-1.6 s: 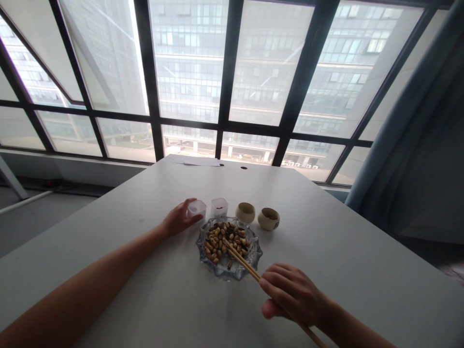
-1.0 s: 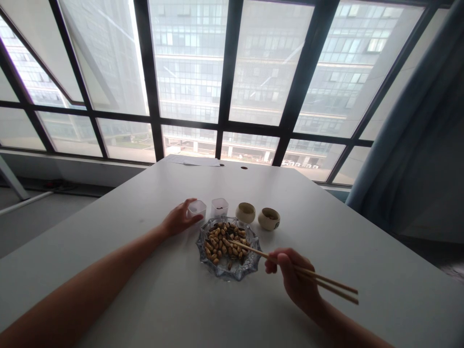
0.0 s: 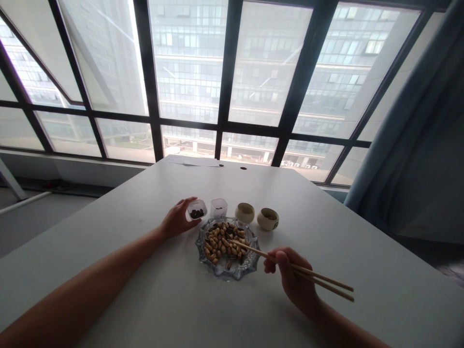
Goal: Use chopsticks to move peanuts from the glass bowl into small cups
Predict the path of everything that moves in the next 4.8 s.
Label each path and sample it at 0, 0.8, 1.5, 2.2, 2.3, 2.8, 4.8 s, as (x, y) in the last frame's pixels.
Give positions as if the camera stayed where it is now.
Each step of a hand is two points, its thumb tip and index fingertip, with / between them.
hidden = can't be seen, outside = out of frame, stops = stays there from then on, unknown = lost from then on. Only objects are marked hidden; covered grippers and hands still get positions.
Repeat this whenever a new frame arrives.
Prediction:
pair of wooden chopsticks: (290, 266) (292, 256) (283, 236) (272, 233) (274, 226) (270, 230) hidden
left hand: (199, 219)/(197, 199) (208, 207)/(201, 190) (221, 213)/(227, 191) (223, 211)/(218, 194) (217, 208)/(211, 195) (198, 214)/(193, 201) (198, 220)/(193, 198)
right hand: (279, 253)/(270, 261) (284, 240)/(273, 250) (268, 223)/(263, 228) (258, 219)/(263, 240) (255, 218)/(257, 235) (252, 225)/(256, 242) unknown

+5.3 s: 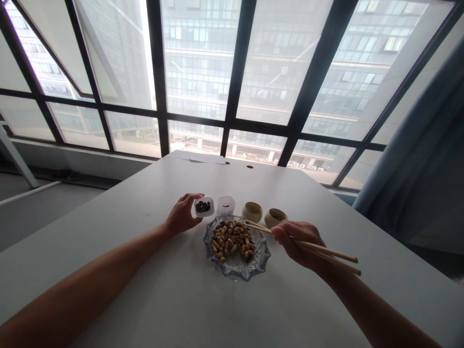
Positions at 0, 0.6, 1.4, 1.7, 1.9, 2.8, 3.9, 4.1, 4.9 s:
pair of wooden chopsticks: hidden (317, 229) (265, 201) (284, 203) (282, 226) (289, 218) (290, 211) (298, 214) (298, 234)
left hand: (201, 215)/(203, 199) (216, 204)/(210, 184) (227, 213)/(230, 191) (228, 210)/(228, 190) (227, 207)/(223, 193) (208, 216)/(204, 198) stops

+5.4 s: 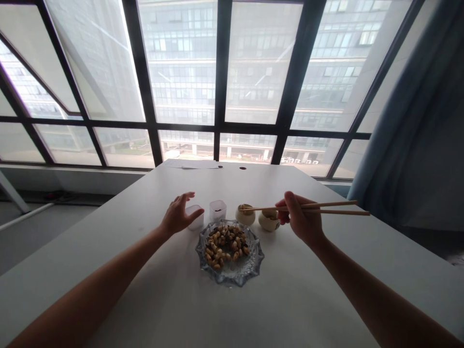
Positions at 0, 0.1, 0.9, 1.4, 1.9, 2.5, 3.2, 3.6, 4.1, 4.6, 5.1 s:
pair of wooden chopsticks: (304, 208) (308, 206) (328, 199) (329, 198) (319, 199) (317, 197) (307, 205) (269, 222) (270, 236) (269, 264) (278, 249)
small pale peanut: (241, 209) (244, 206) (261, 195) (267, 199) (269, 207) hidden hidden hidden hidden hidden hidden
left hand: (203, 211)/(196, 196) (213, 211)/(208, 196) (248, 217)/(240, 197) (254, 230)/(254, 206) (255, 229)/(252, 208) (278, 237)/(275, 213) (257, 212)/(253, 196) (197, 203)/(196, 202) (195, 213)/(194, 207) stops
right hand: (286, 192)/(277, 209) (290, 189)/(281, 206) (310, 181)/(296, 197) (312, 181)/(299, 198) (302, 185)/(294, 203) (301, 184)/(302, 205) (287, 194)/(287, 217) (254, 212)/(256, 228) (250, 227)/(249, 243) (245, 253)/(245, 256) (254, 239)/(255, 251)

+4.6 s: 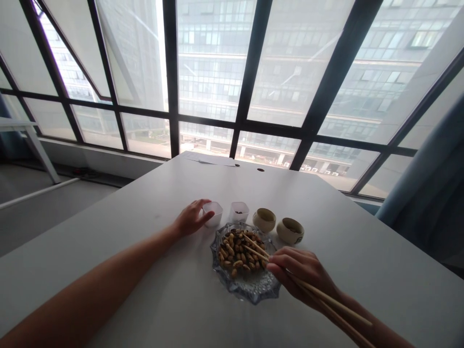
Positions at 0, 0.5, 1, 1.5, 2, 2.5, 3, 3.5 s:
pair of wooden chopsticks: (301, 285) (311, 269) (314, 257) (300, 251) (299, 252) (304, 252) stops
left hand: (214, 212)/(211, 203) (214, 212)/(212, 203) (214, 212)/(212, 203) (214, 212)/(212, 204) (214, 211)/(212, 203) (211, 216)/(209, 203) (215, 227)/(205, 217) (214, 226)/(203, 218)
right hand: (271, 266)/(270, 269) (282, 251)/(281, 265) (291, 241)/(283, 252) (297, 234)/(287, 247) (294, 235)/(286, 248) (297, 235)/(289, 249) (299, 234)/(290, 246) (297, 232)/(290, 244)

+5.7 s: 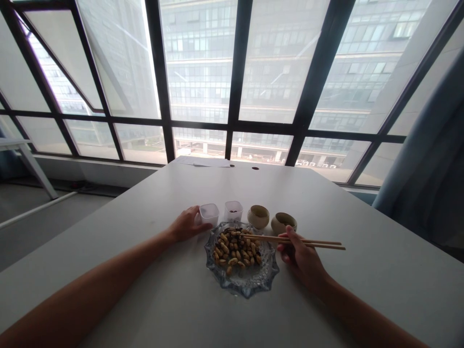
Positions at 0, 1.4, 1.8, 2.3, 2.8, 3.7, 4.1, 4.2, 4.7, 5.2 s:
pair of wooden chopsticks: (293, 241) (291, 240) (292, 242) (292, 240) (293, 241) (290, 212) (284, 230) (284, 227) (273, 236) (287, 230)
left hand: (211, 225)/(205, 215) (210, 224)/(203, 202) (211, 224)/(203, 202) (211, 226)/(207, 202) (240, 215)/(234, 195) (237, 217)/(236, 194) (232, 210)/(226, 197) (221, 205)/(215, 196) (208, 213)/(203, 201) (212, 220)/(206, 204)
right hand: (286, 225)/(281, 237) (285, 225)/(279, 238) (283, 225)/(279, 238) (281, 228)/(279, 238) (285, 226)/(279, 238) (278, 199)/(270, 211) (267, 220)/(272, 241) (266, 219)/(268, 237) (256, 228)/(260, 246) (268, 218)/(270, 238)

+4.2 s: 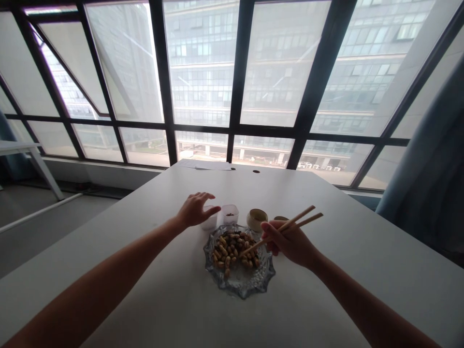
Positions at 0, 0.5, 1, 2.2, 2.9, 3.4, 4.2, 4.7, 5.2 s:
pair of wooden chopsticks: (280, 232) (270, 241) (282, 235) (278, 255) (283, 249) (284, 254) (291, 217) (304, 230) (301, 261)
small dark seed: hidden hidden hidden hidden hidden hidden (242, 214) (232, 223) hidden
left hand: (221, 209)/(216, 200) (208, 216)/(204, 205) (212, 224)/(207, 207) stops
right hand: (263, 224)/(265, 241) (253, 232)/(257, 250) (264, 223)/(267, 242) (248, 245)/(266, 265) (251, 242)/(265, 257) (252, 245)/(266, 260) (285, 201)/(283, 215) (283, 211)/(277, 226) (259, 243)/(265, 258)

